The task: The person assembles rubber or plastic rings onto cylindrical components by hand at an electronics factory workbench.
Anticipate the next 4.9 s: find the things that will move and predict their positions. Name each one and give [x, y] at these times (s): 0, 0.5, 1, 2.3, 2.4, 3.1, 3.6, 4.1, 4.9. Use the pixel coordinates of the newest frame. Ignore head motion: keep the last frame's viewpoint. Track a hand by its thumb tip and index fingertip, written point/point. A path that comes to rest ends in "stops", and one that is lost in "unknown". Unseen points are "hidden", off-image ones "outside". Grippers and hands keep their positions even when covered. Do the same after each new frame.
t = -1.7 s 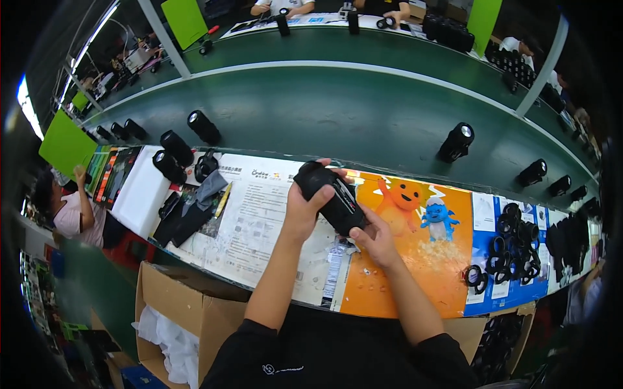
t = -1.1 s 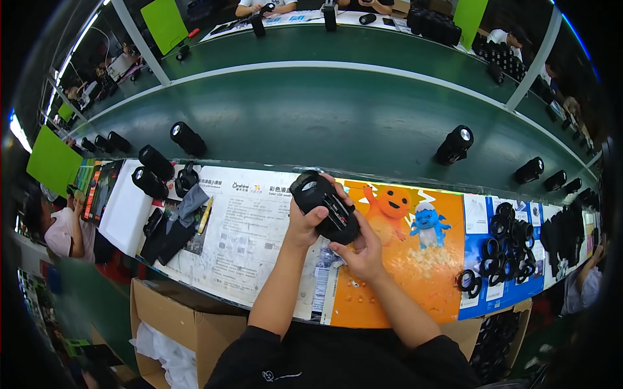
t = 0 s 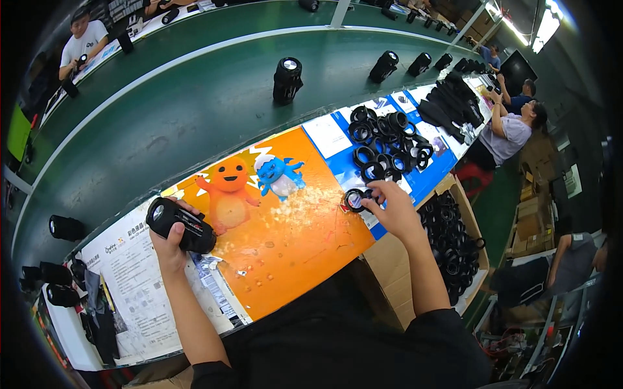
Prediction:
black cylindrical speaker: [181, 227] [180, 226] [184, 224] [197, 224] [202, 220] [215, 233] [192, 222] [178, 218] [137, 194]
black rubber ring: [356, 200] [258, 207] [265, 209] [164, 224] [168, 221] [171, 212] [173, 206] hidden hidden
left hand: [182, 223]/[173, 200] [177, 226]/[173, 194] [182, 223]/[176, 193] [203, 225]/[189, 186] [210, 222]/[192, 182] [221, 220]/[205, 195] [169, 217]/[193, 194] [137, 215]/[164, 192] [123, 187]/[113, 193]
right hand: [369, 197]/[372, 185] [268, 209]/[259, 193] [276, 216]/[274, 207] [202, 209]/[168, 222] [208, 208]/[173, 220] [147, 231]/[155, 228] [152, 156]/[145, 170] [202, 213]/[198, 207] [175, 221]/[155, 180]

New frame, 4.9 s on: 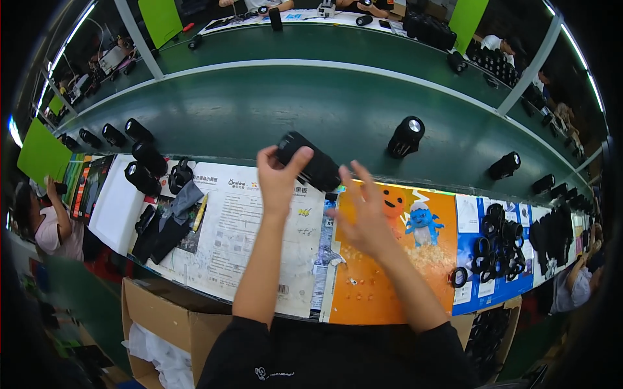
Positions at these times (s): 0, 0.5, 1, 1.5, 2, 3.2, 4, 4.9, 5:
black cylindrical speaker: [310, 162] [324, 203] [316, 206] [326, 208] [348, 216] [334, 217] [341, 223] [344, 231] [340, 233]
black rubber ring: [458, 277] [458, 277] [458, 277] [458, 277] hidden [397, 226] [343, 209] hidden hidden
left hand: [306, 149]/[281, 143] [323, 191]/[324, 176] [311, 201]/[317, 177] [327, 201]/[328, 182] [318, 197]/[320, 183] [341, 210]/[341, 190] [357, 227]/[353, 193] [359, 227]/[357, 203] [352, 225]/[347, 201]
right hand: [333, 207]/[346, 167] [325, 236]/[339, 201] [322, 241]/[339, 207] [325, 241]/[342, 210] [438, 253]/[443, 245] [404, 230]/[406, 223] [367, 208]/[361, 203] [304, 191]/[308, 194] [293, 195]/[302, 206]

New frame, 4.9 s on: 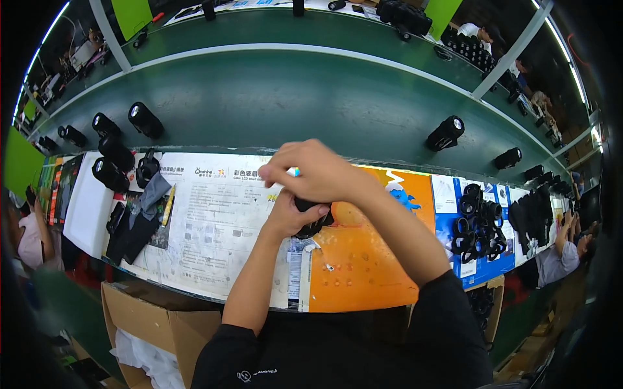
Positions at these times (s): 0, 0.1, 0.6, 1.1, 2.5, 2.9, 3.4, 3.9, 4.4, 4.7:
black cylindrical speaker: [311, 216] [306, 218] [324, 182] [313, 113] [437, 161] stops
handful of black rubber rings: hidden hidden hidden [446, 336] [455, 334] [465, 327] [474, 334] [478, 332] [514, 266] [465, 197]
left hand: [326, 211]/[323, 186] [319, 209]/[312, 184] [302, 205]/[287, 170] [282, 96]/[290, 72] [463, 334]/[461, 322] [469, 327]/[468, 318] [473, 334]/[477, 328] [476, 332]/[479, 325] [505, 268]/[506, 253] [460, 198]/[457, 189]
right hand: [265, 176]/[270, 180] [254, 181]/[266, 193] [381, 174]/[372, 170] [453, 357]/[461, 364] [454, 334]/[456, 340] [464, 328]/[467, 332] [473, 336]/[474, 335] [477, 333]/[482, 333] [511, 272]/[524, 268] [467, 205]/[473, 196]

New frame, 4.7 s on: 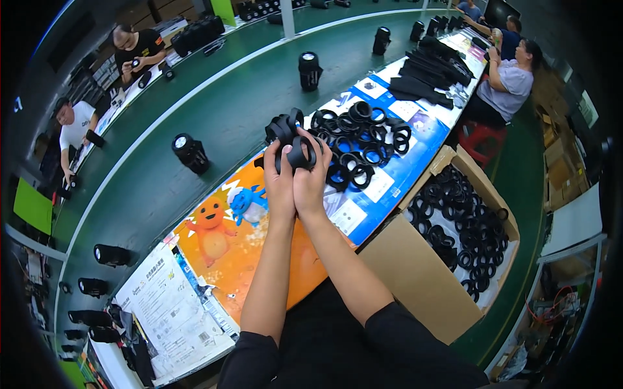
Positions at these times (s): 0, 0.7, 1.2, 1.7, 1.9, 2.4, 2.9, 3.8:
handful of black rubber rings: [291, 141] [279, 166] [284, 182] stops
handful of black rubber rings: hidden hidden hidden [460, 202] [460, 202] [458, 200] [454, 190] [465, 202]
left hand: [285, 147]/[284, 140] [280, 171]/[272, 159] [253, 174]/[252, 168] [444, 204]/[443, 182] [452, 193]/[443, 171] [451, 192]/[447, 175] [455, 180]/[447, 167] [473, 210]/[471, 197]
right hand: [297, 146]/[299, 131] [286, 155]/[304, 130] [375, 176]/[375, 166] [484, 209]/[493, 215] [476, 211]/[486, 212] [468, 211]/[480, 215] [459, 192]/[467, 191] [481, 213]/[465, 202]

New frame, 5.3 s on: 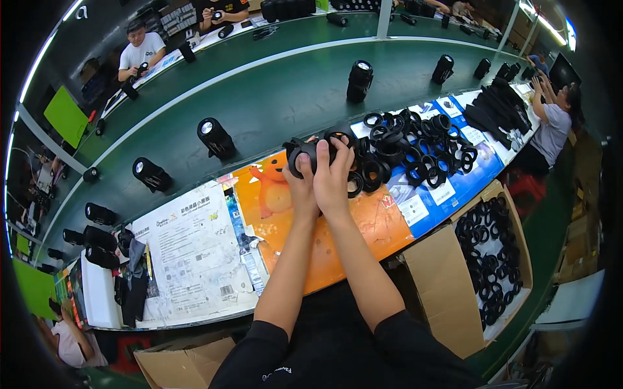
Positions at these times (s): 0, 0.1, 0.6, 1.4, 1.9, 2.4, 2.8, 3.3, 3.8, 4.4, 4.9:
black cylindrical speaker: [215, 138] [215, 138] [215, 138] [235, 129] [212, 205] [225, 204] [225, 204] [225, 204] [221, 197] [208, 217] [210, 222]
handful of black rubber rings: [315, 153] [317, 153] [312, 173] [317, 179] [317, 179] [317, 179] [317, 179] hidden hidden hidden hidden
small bunch of black rubber rings: hidden hidden hidden [498, 213] [497, 219] [499, 180] [362, 126] hidden hidden hidden hidden
black rubber ring: hidden hidden hidden [325, 255] [325, 255] [325, 255] [326, 230] stops
left hand: [302, 152]/[311, 143] [309, 152]/[313, 143] [310, 185]/[300, 165] [236, 126]/[212, 111] [210, 207]/[186, 189] [232, 224]/[209, 200] [326, 245]/[332, 223] [228, 223]/[200, 181] [208, 190]/[206, 189] [194, 211]/[191, 191] [203, 226]/[203, 196]
right hand: [320, 144]/[331, 139] [321, 143]/[335, 138] [310, 170]/[322, 146] [485, 221]/[503, 205] [500, 229]/[500, 217] [497, 181]/[498, 167] [379, 129]/[364, 127] [282, 202]/[276, 191] [238, 227]/[246, 186] [236, 245]/[239, 205] [240, 252]/[239, 211]

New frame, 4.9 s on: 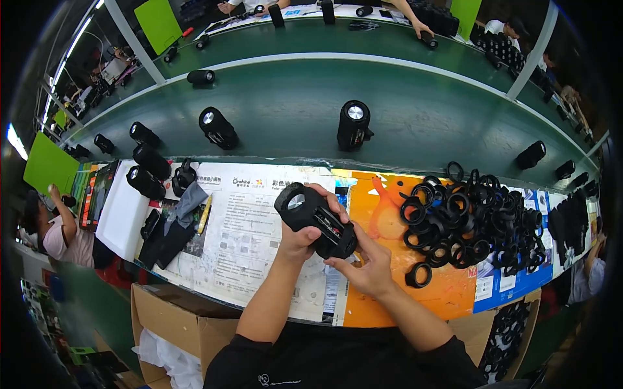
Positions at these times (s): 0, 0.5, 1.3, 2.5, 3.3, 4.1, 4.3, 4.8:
black cylindrical speaker: [315, 221] [320, 224] [336, 223] [311, 216] [330, 223] [346, 226] [349, 231] [349, 232]
black rubber ring: [419, 275] [419, 275] [403, 269] [389, 234] [389, 234] [352, 195] [351, 211] [348, 214]
left hand: [318, 232]/[324, 191] [319, 234]/[328, 196] [340, 221]/[342, 182] [306, 200]/[308, 176] [330, 218]/[338, 194] [356, 230]/[349, 197] [363, 235]/[355, 198] [364, 234]/[357, 196]
right hand: [328, 262]/[346, 218] [327, 263]/[346, 220] [404, 287]/[408, 277] [327, 259]/[349, 216] [333, 266]/[352, 224] [370, 198]/[366, 193] [364, 205]/[362, 203] [366, 223]/[342, 207]

